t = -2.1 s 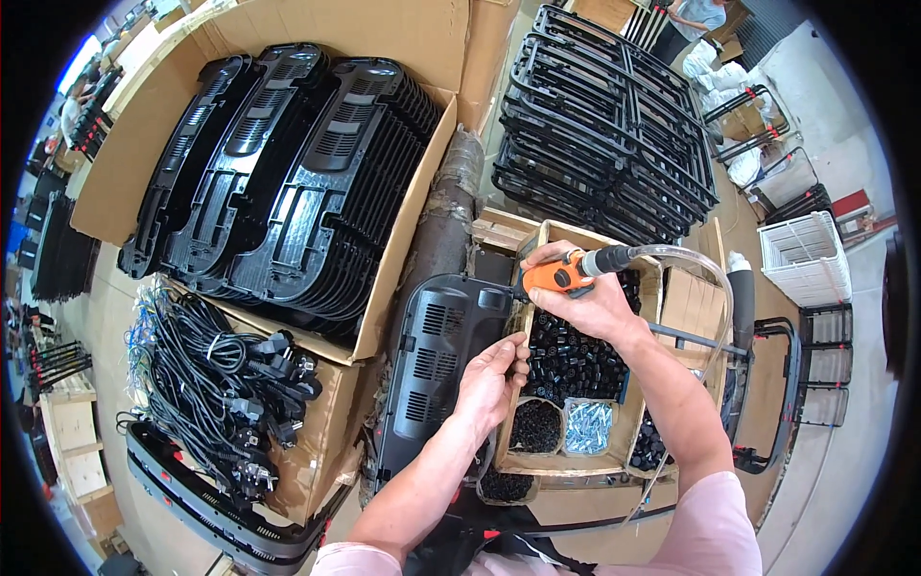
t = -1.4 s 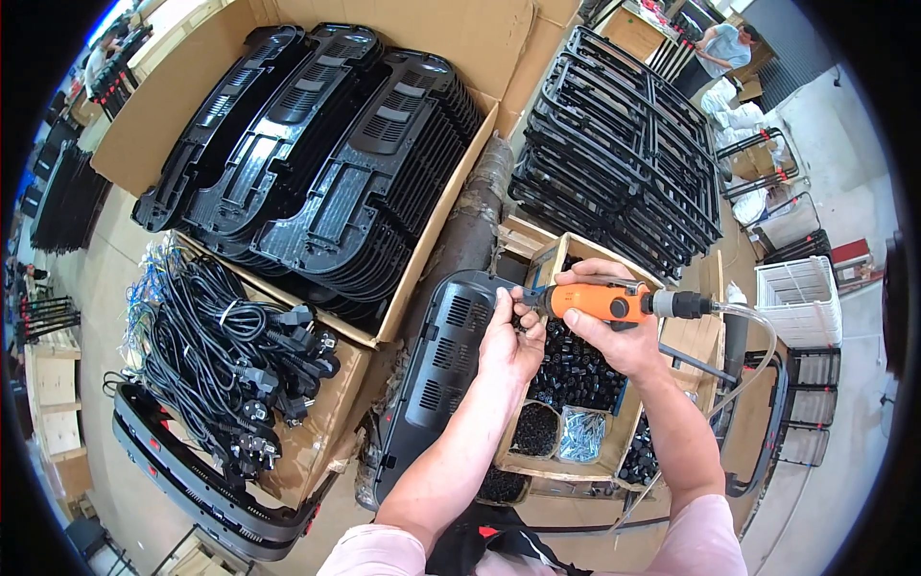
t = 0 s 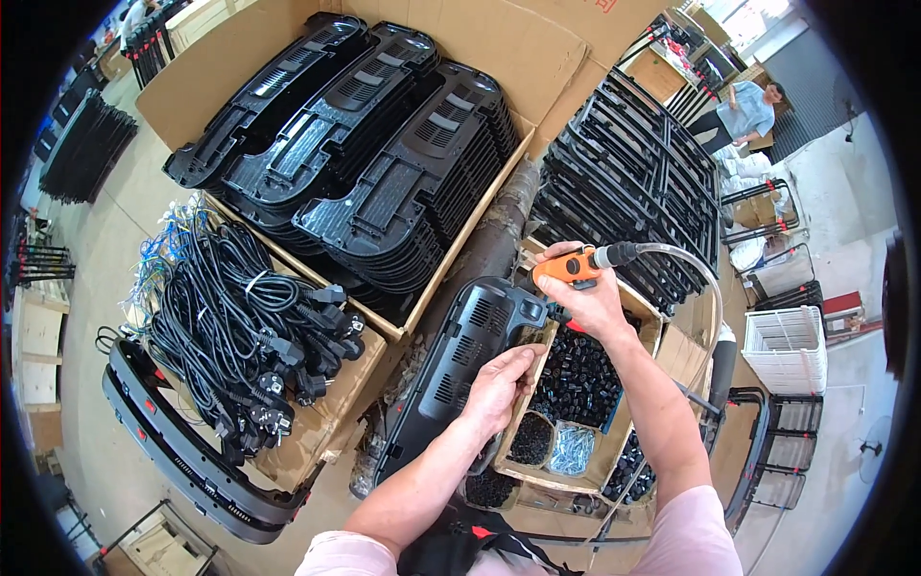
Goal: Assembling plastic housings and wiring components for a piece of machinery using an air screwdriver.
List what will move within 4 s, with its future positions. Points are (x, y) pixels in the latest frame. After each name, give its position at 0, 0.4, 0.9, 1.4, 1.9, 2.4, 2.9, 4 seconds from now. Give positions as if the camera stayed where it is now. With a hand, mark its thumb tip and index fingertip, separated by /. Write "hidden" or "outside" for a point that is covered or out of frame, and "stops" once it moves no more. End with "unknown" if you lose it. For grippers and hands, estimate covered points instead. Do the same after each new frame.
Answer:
orange air screwdriver: (573, 266) (606, 261) (586, 267) (570, 265) (565, 263) (573, 314) (547, 302) (502, 296)
handful of small black screws: hidden hidden hidden hidden hidden (492, 341) (493, 342) (493, 443)
left hand: (527, 354)/(542, 353) (505, 354)/(518, 355) (488, 326)/(501, 329) (489, 325)/(502, 328) (487, 321)/(501, 328) (472, 311)/(486, 311) (471, 314)/(492, 313) (490, 420)/(506, 420)
right hand: (541, 281)/(548, 256) (575, 273)/(582, 241) (557, 279)/(566, 245) (547, 284)/(548, 257) (539, 285)/(540, 252) (539, 330)/(547, 281) (514, 315)/(523, 270) (482, 312)/(485, 278)

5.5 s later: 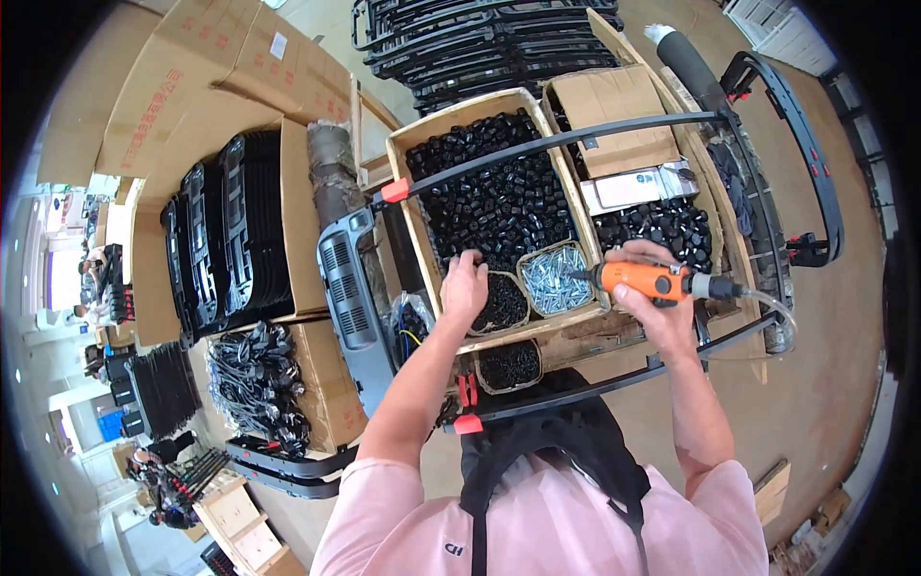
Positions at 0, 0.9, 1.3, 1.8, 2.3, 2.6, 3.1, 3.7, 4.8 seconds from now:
orange air screwdriver: (646, 281) (526, 213) stops
small black plastic cap: hidden (458, 329) (463, 358) (455, 364) (466, 357) (467, 367) (454, 366) (416, 384) (392, 396)
silver bolt: hidden hidden hidden hidden (475, 340) (468, 363) hidden hidden (368, 371)
left hand: (487, 267)/(481, 258) (448, 332)/(456, 314) (456, 363)/(466, 345) (449, 370)/(459, 353) (461, 364)/(470, 349) (463, 371)/(470, 353) (446, 371)/(461, 363) (414, 395)/(431, 391) (385, 405)/(397, 388)
right hand: (620, 292)/(631, 248) (521, 224)/(529, 217) (533, 278)/(533, 261) (541, 267)/(545, 260) (489, 344)/(488, 333) (478, 362)/(476, 352) (454, 356)/(440, 349) (417, 394)/(405, 383) (373, 379)/(369, 368)

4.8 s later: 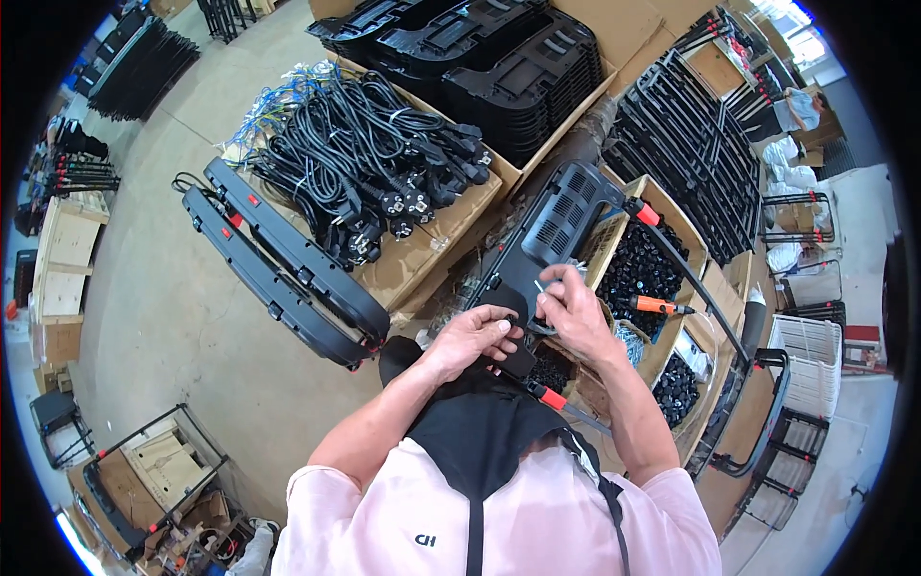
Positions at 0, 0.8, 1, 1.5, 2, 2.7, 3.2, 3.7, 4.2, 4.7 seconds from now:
small black plastic cap: (512, 321) (536, 308) (534, 288) hidden hidden hidden hidden hidden hidden hidden
left hand: (507, 324)/(515, 318) (528, 303)/(539, 316) (525, 284)/(541, 297) (511, 311)/(526, 321) (527, 317)/(538, 323) (566, 349)/(570, 356) (561, 343)/(566, 350) (563, 321)/(571, 330) (576, 310)/(589, 318) (583, 328)/(592, 334)
right hand: (544, 298)/(539, 285) (543, 316)/(543, 300) (541, 295)/(543, 278) (554, 193)/(557, 183) (592, 222)/(595, 214) (566, 330)/(563, 310) (568, 323)/(562, 320) (579, 329)/(573, 324) (598, 334)/(591, 324) (642, 304)/(642, 305)

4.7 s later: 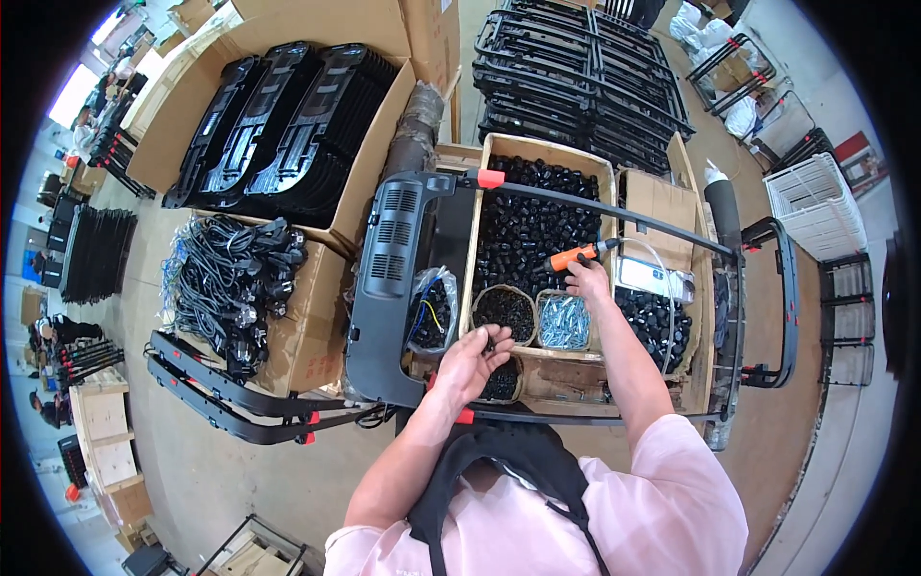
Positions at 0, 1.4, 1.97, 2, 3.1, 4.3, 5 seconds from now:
orange air screwdriver: (574, 256) (497, 307) (431, 313) (430, 313) (401, 176) (379, 172) (388, 200)
handful of small black screws: (488, 348) (427, 338) (407, 330) (407, 330) hidden hidden (401, 260)
left hand: (480, 330)/(496, 329) (418, 311)/(434, 310) (394, 307)/(410, 305) (394, 307)/(409, 305) (417, 321)/(435, 319) (396, 273)/(413, 274) (382, 242)/(396, 236)
right hand: (567, 262)/(574, 261) (478, 313)/(494, 270) (426, 322)/(441, 280) (424, 321)/(440, 279) (385, 188)/(400, 160) (372, 191)/(376, 166) (378, 217)/(387, 181)

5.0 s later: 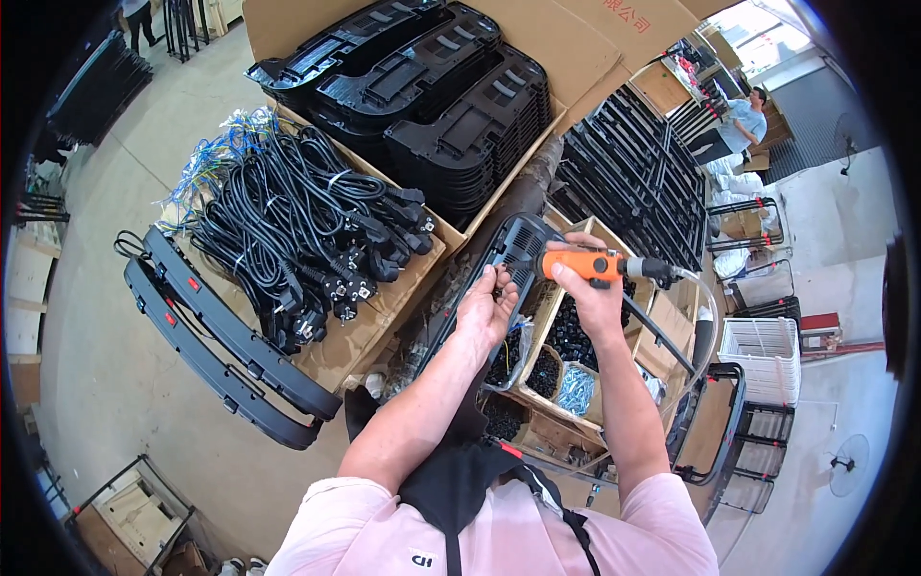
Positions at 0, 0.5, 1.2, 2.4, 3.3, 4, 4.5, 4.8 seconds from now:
orange air screwdriver: (587, 265) (590, 281) (574, 253) (573, 350) (534, 338) (523, 336) (511, 329) (547, 360)
handful of small black screws: (498, 292) (502, 295) hidden (468, 365) hidden hidden hidden (448, 390)
left hand: (487, 266)/(502, 268) (492, 268)/(507, 268) (518, 313)/(532, 313) (458, 341)/(473, 342) (467, 376)/(484, 381) (468, 381)/(480, 393) (469, 385)/(484, 390) (441, 368)/(464, 370)
right hand: (557, 266)/(569, 237) (562, 281)/(576, 251) (544, 254)/(559, 229) (541, 364)/(554, 323) (500, 356)/(514, 320) (485, 356)/(494, 320) (475, 352)/(481, 319) (507, 384)/(519, 341)

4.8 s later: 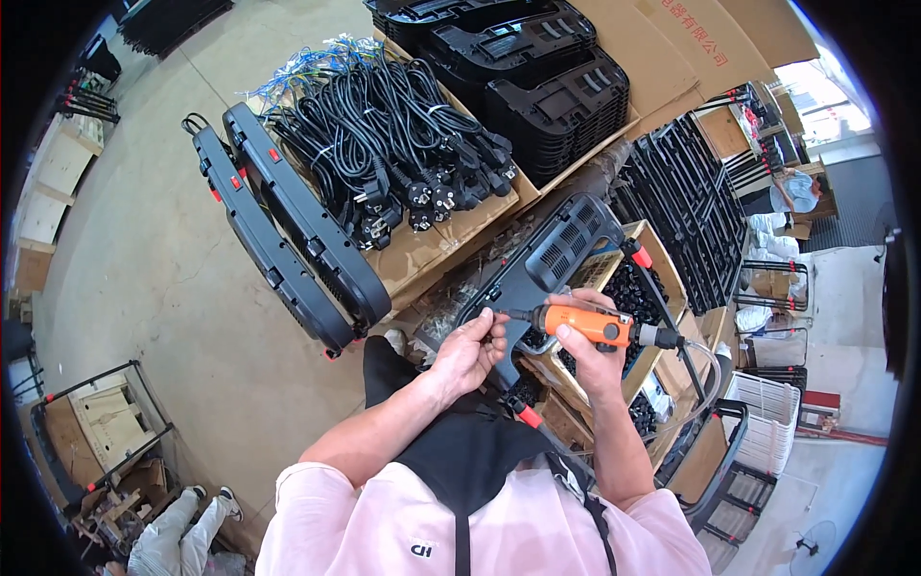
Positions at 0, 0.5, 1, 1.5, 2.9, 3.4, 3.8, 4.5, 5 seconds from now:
orange air screwdriver: (591, 325) (593, 333) (564, 333) (547, 324) (570, 504) (540, 425) (552, 421) stops
black vented housing with tubular frame: (538, 276) (538, 276) (538, 276) (538, 276) (538, 276) (538, 276) (538, 276) (510, 246) (506, 286)
left hand: (487, 312)/(507, 320) (489, 308)/(508, 314) (490, 308)/(503, 304) (506, 327)/(521, 329) (576, 388)/(567, 378) (544, 410)/(508, 405) (546, 412)/(512, 410) (525, 436)/(509, 428) (501, 432)/(506, 438)
right hand: (559, 328)/(576, 292) (564, 336)/(581, 302) (533, 333)/(554, 302) (514, 326)/(525, 301) (558, 496)/(562, 488) (545, 430)/(534, 423) (532, 478)/(524, 480) (652, 276)/(648, 291) (712, 319)/(710, 319)

